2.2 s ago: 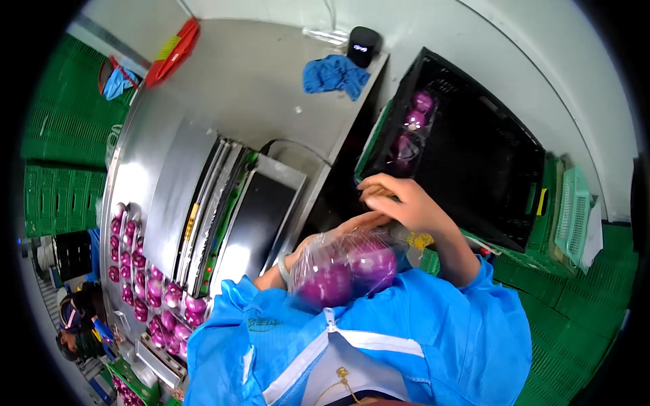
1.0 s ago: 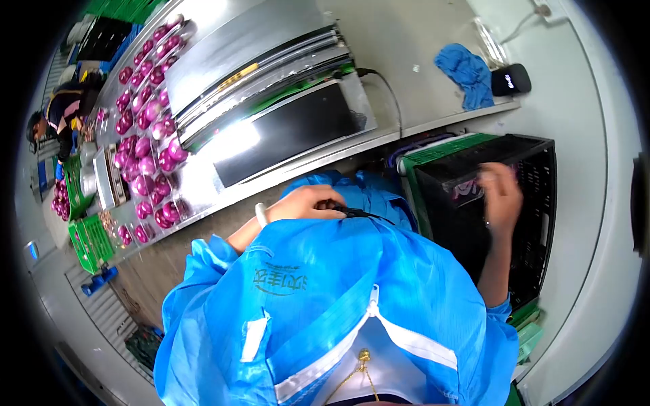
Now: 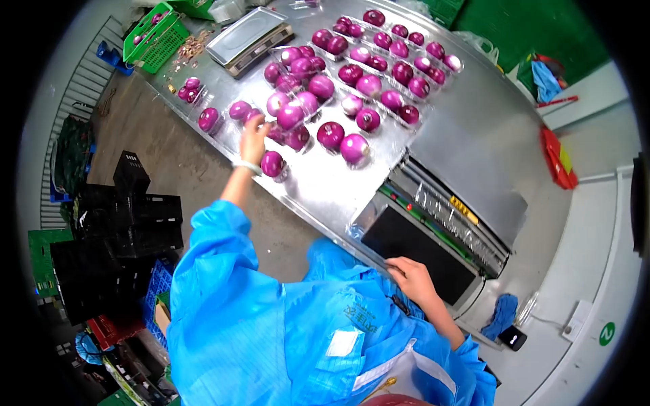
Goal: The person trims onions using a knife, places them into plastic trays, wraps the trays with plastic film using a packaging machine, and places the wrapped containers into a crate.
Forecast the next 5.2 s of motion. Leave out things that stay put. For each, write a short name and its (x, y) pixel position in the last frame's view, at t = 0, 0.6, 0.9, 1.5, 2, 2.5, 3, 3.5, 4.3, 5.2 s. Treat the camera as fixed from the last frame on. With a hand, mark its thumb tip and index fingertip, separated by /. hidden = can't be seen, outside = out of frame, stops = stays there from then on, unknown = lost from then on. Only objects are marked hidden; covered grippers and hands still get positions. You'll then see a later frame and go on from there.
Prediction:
clear tray of two red onions: (298, 110) (287, 110) (290, 106) (477, 172) (494, 194) (494, 194) (495, 196) (476, 249) (439, 282) (438, 402)
clear plastic wrapping film: (445, 217) (445, 217) (445, 217) (445, 217) (442, 223) (477, 220) (457, 203) (451, 230) (443, 217) (443, 217)
left hand: (272, 128)/(272, 119) (267, 104)/(266, 98) (261, 111)/(258, 106) (447, 167)/(445, 160) (427, 181)/(419, 175) (491, 153)/(484, 162) (493, 167)/(482, 166) (466, 204)/(442, 221) (413, 224)/(411, 217) (455, 392)/(450, 389)
right hand: (390, 272)/(387, 263) (293, 136)/(299, 127) (309, 134)/(308, 124) (489, 203)/(494, 196) (503, 257)/(507, 259) (551, 257)/(546, 257) (510, 188)/(501, 196) (505, 243)/(485, 249) (466, 314)/(468, 313) (445, 362)/(444, 355)

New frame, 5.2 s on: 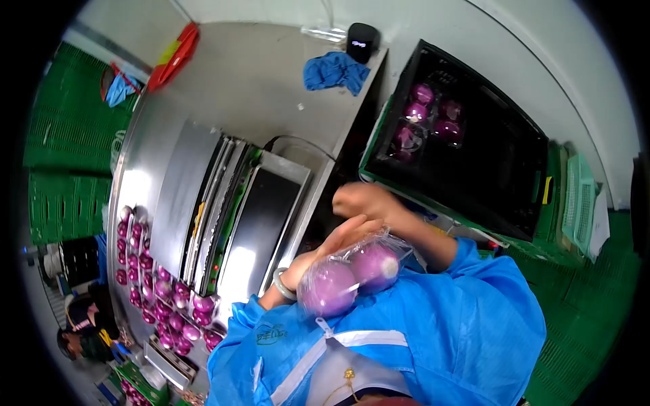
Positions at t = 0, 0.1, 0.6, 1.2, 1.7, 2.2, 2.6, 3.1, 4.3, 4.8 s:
clear tray of two red onions: (350, 276) (381, 256) (466, 157) hidden hidden hidden hidden hidden hidden hidden
clear tray of two red onions: (233, 358) (233, 358) (233, 358) (233, 358) (233, 358) (241, 339) (236, 346) (154, 238) (132, 227) (181, 208)
clear plastic wrapping film: (224, 217) (224, 217) (224, 217) (224, 217) (224, 217) (224, 217) (224, 217) (224, 217) (154, 210) (205, 209)
left hand: (334, 246)/(364, 216) (380, 234)/(386, 208) (340, 171)/(341, 167) (239, 254)/(240, 249) (246, 371)/(246, 368) (254, 353)/(251, 357) (260, 358)/(249, 355) (162, 268)/(156, 268) (102, 261)/(106, 260) (151, 221)/(165, 219)
right hand: (334, 220)/(333, 213) (392, 226)/(371, 201) (488, 135)/(474, 134) (457, 145)/(461, 143) (275, 222)/(273, 217) (247, 271)/(243, 268) (238, 265)/(234, 264) (167, 222)/(158, 207) (119, 151)/(122, 156) (161, 192)/(175, 187)

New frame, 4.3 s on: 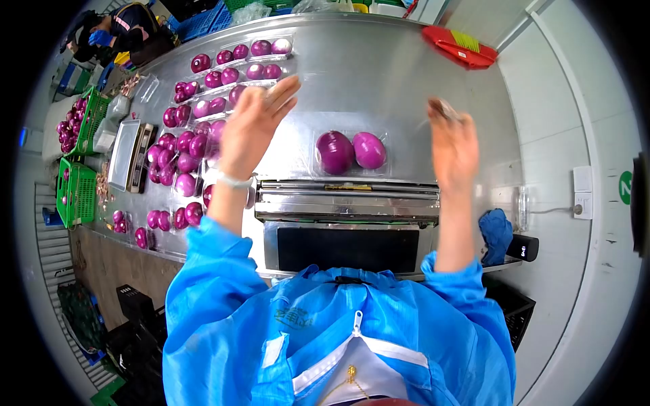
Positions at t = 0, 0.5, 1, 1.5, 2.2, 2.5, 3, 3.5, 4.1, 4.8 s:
clear tray of two red onions: (351, 151) (352, 158) (350, 237) (349, 253) (354, 273) (359, 311) (394, 365) (480, 367) (476, 361) hidden
clear plastic wrapping film: (355, 142) (350, 174) (350, 213) (353, 197) stops
left hand: (259, 89)/(266, 98) (330, 131)/(331, 140) (316, 203)/(315, 231) (293, 239)/(290, 229) (340, 244)/(351, 237) (379, 289)/(385, 283) (428, 368)/(428, 359) (462, 326)/(464, 325) (478, 317)/(476, 313) (265, 244)/(254, 236)
right hand: (459, 116)/(451, 118) (370, 134)/(373, 141) (385, 210)/(384, 228) (391, 247)/(399, 238) (404, 276)/(403, 271) (376, 304)/(364, 294) (437, 394)/(447, 366) (495, 378)/(491, 368) (508, 352)/(510, 350) (262, 313)/(258, 296)

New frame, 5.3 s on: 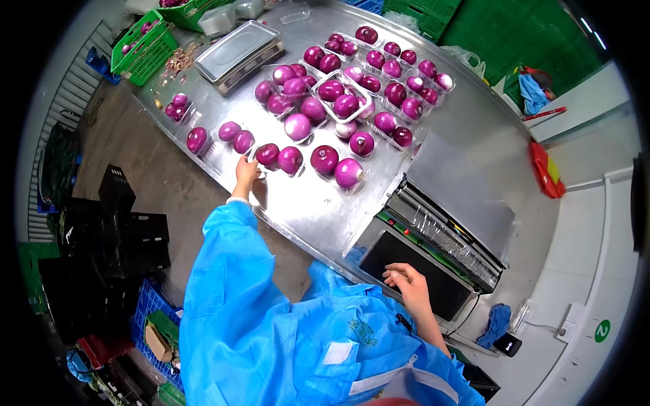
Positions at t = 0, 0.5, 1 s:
clear tray of two red onions: (278, 157) (277, 195) (475, 204)
left hand: (256, 161)/(254, 160) (261, 227)/(258, 206) (460, 208)/(463, 200)
right hand: (393, 273)/(387, 267) (406, 287)/(404, 277) (489, 238)/(500, 217)

